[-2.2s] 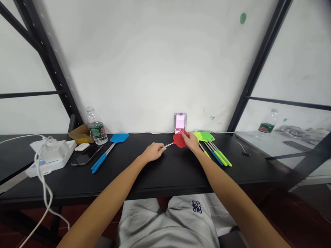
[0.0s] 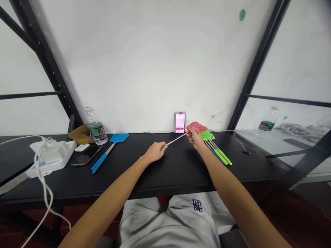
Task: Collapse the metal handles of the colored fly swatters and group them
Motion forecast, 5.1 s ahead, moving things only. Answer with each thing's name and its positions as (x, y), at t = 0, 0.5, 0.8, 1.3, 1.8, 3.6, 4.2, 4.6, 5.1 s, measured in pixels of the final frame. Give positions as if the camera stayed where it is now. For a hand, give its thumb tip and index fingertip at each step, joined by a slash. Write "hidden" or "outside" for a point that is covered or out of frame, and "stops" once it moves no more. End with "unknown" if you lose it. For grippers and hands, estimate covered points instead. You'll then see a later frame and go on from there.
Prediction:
red fly swatter: (184, 134) (184, 135) (174, 136) (177, 134) (193, 134) (203, 141) stops
blue fly swatter: (111, 147) (111, 147) (111, 147) (111, 147) (111, 147) (111, 149) (121, 144) (135, 141) (157, 147)
left hand: (167, 146)/(165, 151) (167, 146)/(165, 151) (166, 144)/(165, 149) (169, 143)/(167, 147) (154, 145)/(149, 142) (132, 143)/(122, 143) (133, 141)/(124, 142) (141, 140)/(138, 140) (160, 145)/(160, 146)
right hand: (189, 129)/(190, 132) (187, 129)/(189, 133) (174, 133)/(174, 138) (169, 136)/(170, 144) (191, 131)/(192, 139) (202, 139)/(205, 138) (199, 138)/(201, 138) (195, 137)/(195, 137) (189, 134)/(189, 138)

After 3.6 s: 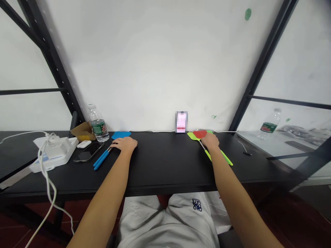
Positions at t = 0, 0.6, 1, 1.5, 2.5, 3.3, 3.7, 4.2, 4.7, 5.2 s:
blue fly swatter: (113, 146) (122, 141) (136, 139) (158, 145) (166, 147) stops
left hand: (133, 141)/(123, 141) (134, 139)/(125, 140) (142, 138)/(139, 138) (161, 144)/(161, 145) (168, 148)/(166, 152) (169, 147)/(165, 152) (169, 147)/(165, 152) (169, 147)/(165, 152) stops
right hand: (203, 139)/(205, 138) (200, 138)/(202, 138) (196, 137)/(196, 137) (189, 134)/(190, 138) (181, 137)/(183, 142) (183, 138)/(184, 141) (185, 140)/(184, 140) (186, 140)/(184, 140) (187, 140)/(184, 138) (191, 141)/(186, 139)

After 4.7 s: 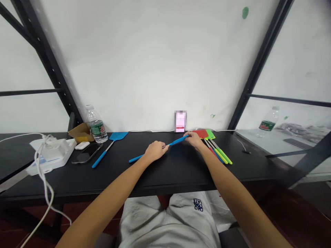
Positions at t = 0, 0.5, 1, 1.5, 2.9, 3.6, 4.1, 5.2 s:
blue fly swatter: (167, 146) (166, 147) (165, 146) (167, 147) (176, 141) (176, 141) (175, 140) (174, 140)
left hand: (169, 146)/(163, 152) (169, 146)/(162, 153) (167, 145)/(161, 152) (171, 146)/(167, 150) (161, 143)/(160, 145) (155, 147)/(150, 146) (160, 145)/(159, 145) (163, 146)/(163, 146)
right hand: (187, 140)/(184, 138) (190, 140)/(185, 139) (189, 143)/(184, 143) (173, 140)/(176, 147) unknown

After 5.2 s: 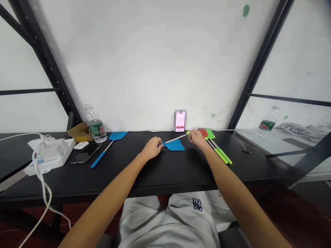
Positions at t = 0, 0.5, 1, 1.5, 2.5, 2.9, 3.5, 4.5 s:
blue fly swatter: (173, 140) (171, 143) (166, 146) (165, 145) (165, 147) (165, 147) (165, 145) (167, 143)
left hand: (163, 145)/(162, 145) (167, 146)/(166, 147) (169, 146)/(167, 150) (165, 146)/(163, 149) stops
right hand: (189, 131)/(190, 136) (179, 136)/(181, 142) (171, 142)/(173, 149) (175, 141)/(177, 146) (175, 142)/(177, 146) (178, 139)/(180, 139) (188, 134)/(187, 137) (184, 135)/(184, 139)

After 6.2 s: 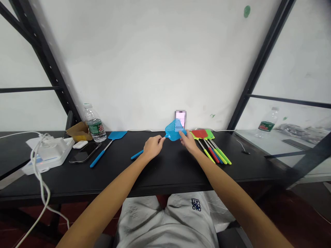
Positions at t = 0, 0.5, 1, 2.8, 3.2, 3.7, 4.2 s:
blue fly swatter: (164, 138) (143, 122) (158, 134) (206, 140) (203, 139) (207, 142) (207, 142)
blue fly swatter: (108, 145) (108, 145) (108, 145) (108, 145) (108, 145) (109, 146) (118, 145)
left hand: (165, 138)/(162, 144) (147, 125)/(148, 128) (162, 133)/(161, 136) (163, 144)/(164, 145) (142, 138)/(136, 134) (131, 140)/(119, 139) (133, 141)/(126, 140)

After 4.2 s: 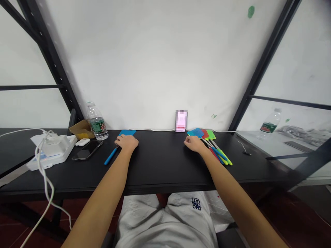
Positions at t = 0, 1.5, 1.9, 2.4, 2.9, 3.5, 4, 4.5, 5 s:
blue fly swatter: (119, 143) (165, 145) (166, 146) stops
left hand: (134, 140)/(127, 139) (166, 146)/(163, 151) (168, 147)/(164, 152) stops
right hand: (185, 142)/(186, 144) (186, 135)/(187, 141) (182, 139)/(184, 144) (183, 138)/(185, 142) (185, 140)/(184, 140) (187, 140)/(185, 139) (187, 139)/(187, 138) (189, 131)/(188, 139) (188, 130)/(185, 141)

